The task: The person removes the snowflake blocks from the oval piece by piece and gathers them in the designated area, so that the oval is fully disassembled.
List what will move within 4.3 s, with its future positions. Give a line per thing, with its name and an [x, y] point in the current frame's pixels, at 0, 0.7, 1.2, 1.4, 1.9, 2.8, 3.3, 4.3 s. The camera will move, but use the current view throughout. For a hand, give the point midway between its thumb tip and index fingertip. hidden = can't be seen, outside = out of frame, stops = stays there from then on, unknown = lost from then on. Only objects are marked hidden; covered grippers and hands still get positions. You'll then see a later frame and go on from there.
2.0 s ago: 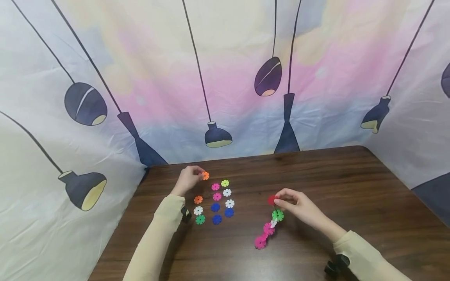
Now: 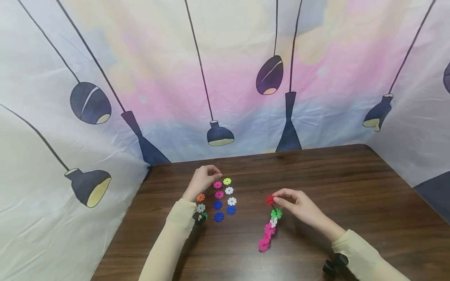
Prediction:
red snowflake block: [270, 201] [264, 198] [260, 197] [261, 198] [257, 185] [255, 188] [256, 187] [242, 194]
dark brown snowflake block: [274, 207] [269, 204] [266, 203] [266, 202] [264, 189] [265, 188] [266, 188] [270, 194]
bright green snowflake block: [276, 213] [273, 209] [270, 207] [270, 207] [269, 193] [274, 191] [276, 190] [281, 196]
white snowflake block: [274, 222] [270, 217] [268, 214] [268, 214] [271, 208] [277, 196] [280, 195] [285, 204]
chain of pink snowflake blocks: [267, 237] [264, 229] [261, 225] [262, 225] [266, 212] [287, 211] [287, 200] [292, 204]
left hand: [215, 176] [245, 189] [252, 201] [255, 201] [251, 189] [252, 195] [254, 193] [235, 195]
right hand: [267, 201] [264, 199] [261, 198] [260, 198] [257, 195] [259, 193] [260, 192] [266, 196]

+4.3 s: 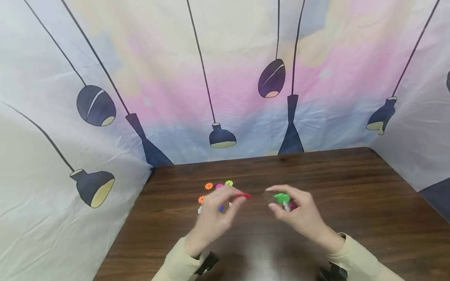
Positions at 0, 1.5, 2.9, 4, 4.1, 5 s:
red snowflake block: [243, 196] [197, 188] hidden [200, 188] stops
dark brown snowflake block: [271, 196] [313, 168] [269, 162] [253, 176] [253, 177] [254, 182]
bright green snowflake block: [282, 198] [323, 172] [279, 164] [262, 176] stops
white snowflake block: [286, 206] hidden hidden [270, 183] stops
chain of pink snowflake blocks: [292, 207] [321, 198] [295, 190] [282, 197] stops
left hand: [236, 197] [191, 188] [236, 169] [248, 181] stops
right hand: [267, 198] [307, 168] [266, 166] [261, 179] stops

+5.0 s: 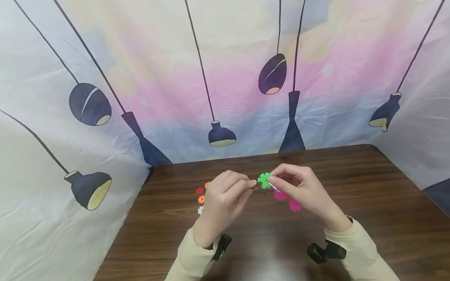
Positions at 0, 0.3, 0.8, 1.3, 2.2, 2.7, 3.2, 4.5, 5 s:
dark brown snowflake block: [256, 184] [257, 190] [256, 190] [238, 176] [174, 155] [192, 177] [215, 175] hidden hidden
bright green snowflake block: [265, 180] [267, 186] [267, 186] [274, 168] [286, 160] [286, 156] [281, 159] [284, 157] [273, 167]
white snowflake block: [274, 187] [277, 193] [276, 192] [283, 178] [294, 169] [294, 166] [288, 168] [290, 165] [281, 174]
chain of pink snowflake blocks: [288, 200] [290, 204] [292, 204] [295, 195] [303, 188] [302, 184] [298, 185] [299, 182] [293, 185]
left hand: [251, 185] [252, 190] [250, 190] [233, 177] [166, 156] [185, 176] [207, 175] [214, 163] [242, 160]
right hand: [265, 183] [268, 188] [268, 187] [276, 172] [287, 163] [287, 161] [281, 162] [282, 160] [273, 169]

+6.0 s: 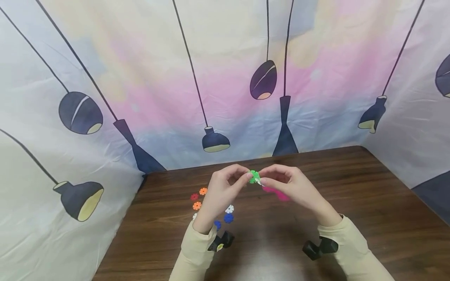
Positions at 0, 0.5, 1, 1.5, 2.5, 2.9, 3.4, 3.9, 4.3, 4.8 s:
bright green snowflake block: [254, 177] [249, 174] [248, 182] [249, 183] [254, 180] [253, 187] [248, 182] [228, 169] [214, 159] [225, 165]
white snowflake block: [260, 183] [259, 177] [260, 185] [261, 186] [264, 179] [265, 188] [267, 179] [270, 168] [272, 164] [265, 172]
chain of pink snowflake blocks: [276, 192] [275, 178] [276, 185] [277, 185] [281, 181] [282, 188] [286, 182] [287, 173] [289, 170] [280, 177]
left hand: [247, 176] [243, 174] [248, 190] [250, 192] [254, 185] [254, 195] [248, 187] [229, 174] [215, 162] [219, 166]
right hand: [255, 180] [255, 181] [255, 190] [255, 189] [258, 183] [259, 191] [262, 184] [265, 174] [268, 168] [263, 176]

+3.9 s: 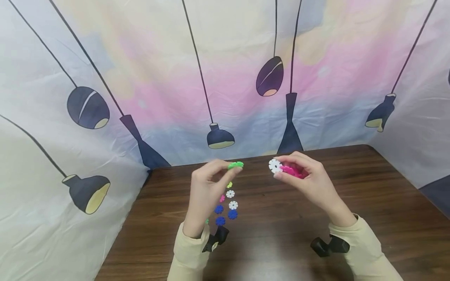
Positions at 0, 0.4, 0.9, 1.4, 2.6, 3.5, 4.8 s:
bright green snowflake block: [236, 165] [221, 155] [231, 162] [226, 174] [224, 179] stops
white snowflake block: [276, 165] [278, 161] [270, 170] [272, 178] [283, 174] [274, 177] [259, 194]
chain of pink snowflake blocks: [293, 171] [295, 168] [285, 174] [287, 182] [299, 178] [291, 180] [278, 198]
left hand: [235, 171] [220, 159] [223, 162] [218, 174] [213, 178] [236, 161] [257, 199]
right hand: [271, 171] [274, 166] [269, 173] [269, 181] [280, 176] [276, 181] [263, 203]

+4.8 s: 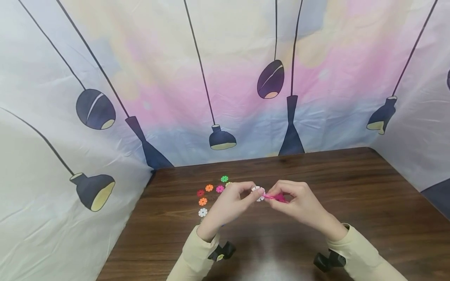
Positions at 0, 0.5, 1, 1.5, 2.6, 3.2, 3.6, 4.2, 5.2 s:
white snowflake block: [258, 194] [253, 189] [238, 177] [225, 171] [212, 233] [212, 234] [211, 233] [211, 233] hidden
chain of pink snowflake blocks: [276, 197] [278, 193] [283, 185] [288, 180] [294, 175] [291, 177] [289, 178] [276, 188] [268, 199]
left hand: [256, 198] [253, 194] [235, 180] [224, 174] [207, 233] [205, 232] [208, 226] [239, 192] [253, 203]
right hand: [262, 203] [266, 199] [272, 181] [278, 176] [279, 177] [279, 178] [278, 179] [266, 189] [261, 204]

